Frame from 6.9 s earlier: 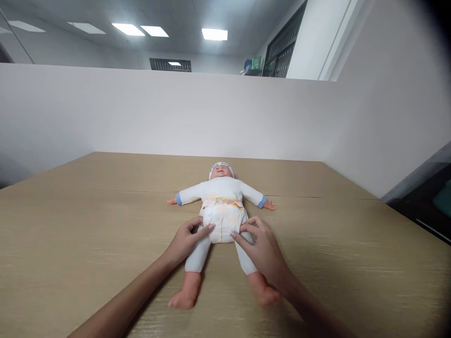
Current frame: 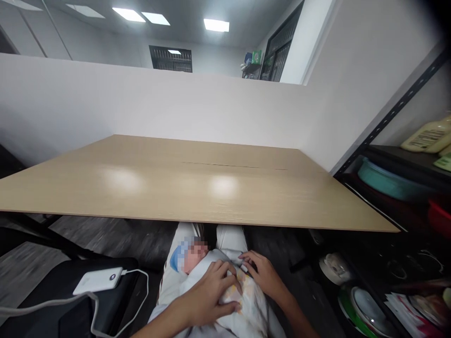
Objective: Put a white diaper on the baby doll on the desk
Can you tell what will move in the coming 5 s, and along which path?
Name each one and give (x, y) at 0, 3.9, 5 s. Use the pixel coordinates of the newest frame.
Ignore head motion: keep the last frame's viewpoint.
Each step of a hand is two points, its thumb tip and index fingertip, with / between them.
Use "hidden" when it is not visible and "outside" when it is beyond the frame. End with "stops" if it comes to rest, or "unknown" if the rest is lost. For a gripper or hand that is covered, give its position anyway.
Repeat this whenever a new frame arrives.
baby doll in white outfit: (225, 286) (211, 286) (229, 230)
right hand: (245, 261)/(240, 261) (229, 262)/(224, 240) (254, 206)/(252, 203)

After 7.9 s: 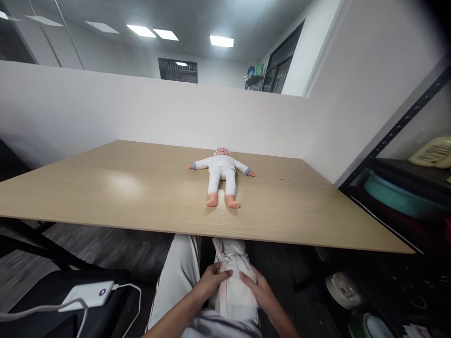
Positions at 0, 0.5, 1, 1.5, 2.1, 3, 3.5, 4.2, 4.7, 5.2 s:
baby doll in white outfit: (223, 170) (223, 170) (223, 170) (223, 170) (223, 170) (216, 155) (216, 156) (221, 168) (220, 170) (219, 182)
white diaper with orange print: (234, 282) (228, 246) (222, 246) (221, 248) (220, 239) (221, 210) (220, 188) stops
left hand: (236, 272)/(234, 274) (221, 261)/(223, 250) (213, 255)/(215, 257) (209, 258)/(210, 254) (207, 197)/(230, 193) (229, 156)/(233, 150) (228, 155)/(231, 149) (205, 191)/(211, 184) (203, 193)/(213, 188) (214, 198)/(215, 185)
right hand: (242, 273)/(238, 267) (238, 266)/(239, 247) (234, 263)/(239, 249) (211, 231)/(211, 212) (209, 228)/(209, 209) (212, 190)/(211, 182) (220, 166)/(218, 169) (241, 191)/(231, 188) (238, 190)/(230, 189) (230, 199)/(227, 185)

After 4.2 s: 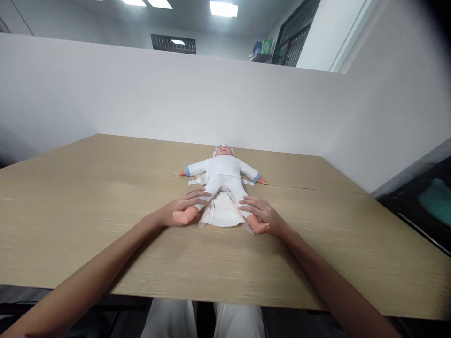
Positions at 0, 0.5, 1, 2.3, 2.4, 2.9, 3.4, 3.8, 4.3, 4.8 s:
baby doll in white outfit: (224, 179) (223, 181) (221, 200) stops
left hand: (201, 220)/(210, 206) (199, 219)/(213, 212) (214, 229)/(215, 207) (210, 181)/(210, 184) (206, 177)/(207, 177) (241, 191)/(240, 187) (242, 199)/(239, 188) (238, 202)/(239, 186) (198, 195)/(200, 189) (192, 200)/(182, 204)
right hand: (254, 216)/(240, 210) (250, 213)/(238, 211) (238, 230)/(233, 206) (236, 184)/(237, 185) (243, 184)/(244, 183) (251, 206)/(258, 207) (247, 189)/(251, 199) (236, 191)/(236, 189) (237, 205)/(231, 187) (206, 189)/(213, 189)

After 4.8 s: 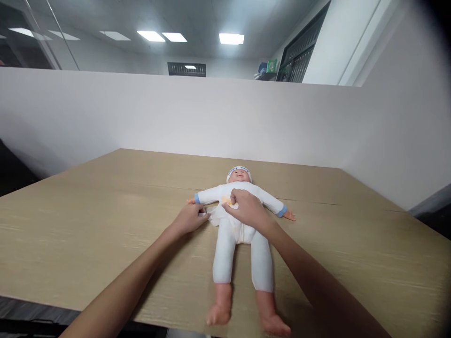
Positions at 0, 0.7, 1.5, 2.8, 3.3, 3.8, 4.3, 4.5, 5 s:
baby doll in white outfit: (241, 218) (241, 218) (242, 213) stops
left hand: (212, 214)/(201, 218) (225, 192)/(226, 197) (236, 245)/(231, 246) (238, 231)/(235, 233) (238, 231)/(229, 225) (237, 229)/(231, 226) (234, 221)/(234, 224) (234, 221)/(233, 224) (231, 216)/(228, 222)
right hand: (226, 203)/(234, 203) (231, 197)/(239, 204) (260, 255)/(254, 249) (246, 242)/(248, 236) (251, 235)/(256, 227) (252, 232)/(252, 234) (253, 229)/(253, 230) (253, 228)/(253, 229) (257, 226)/(260, 228)

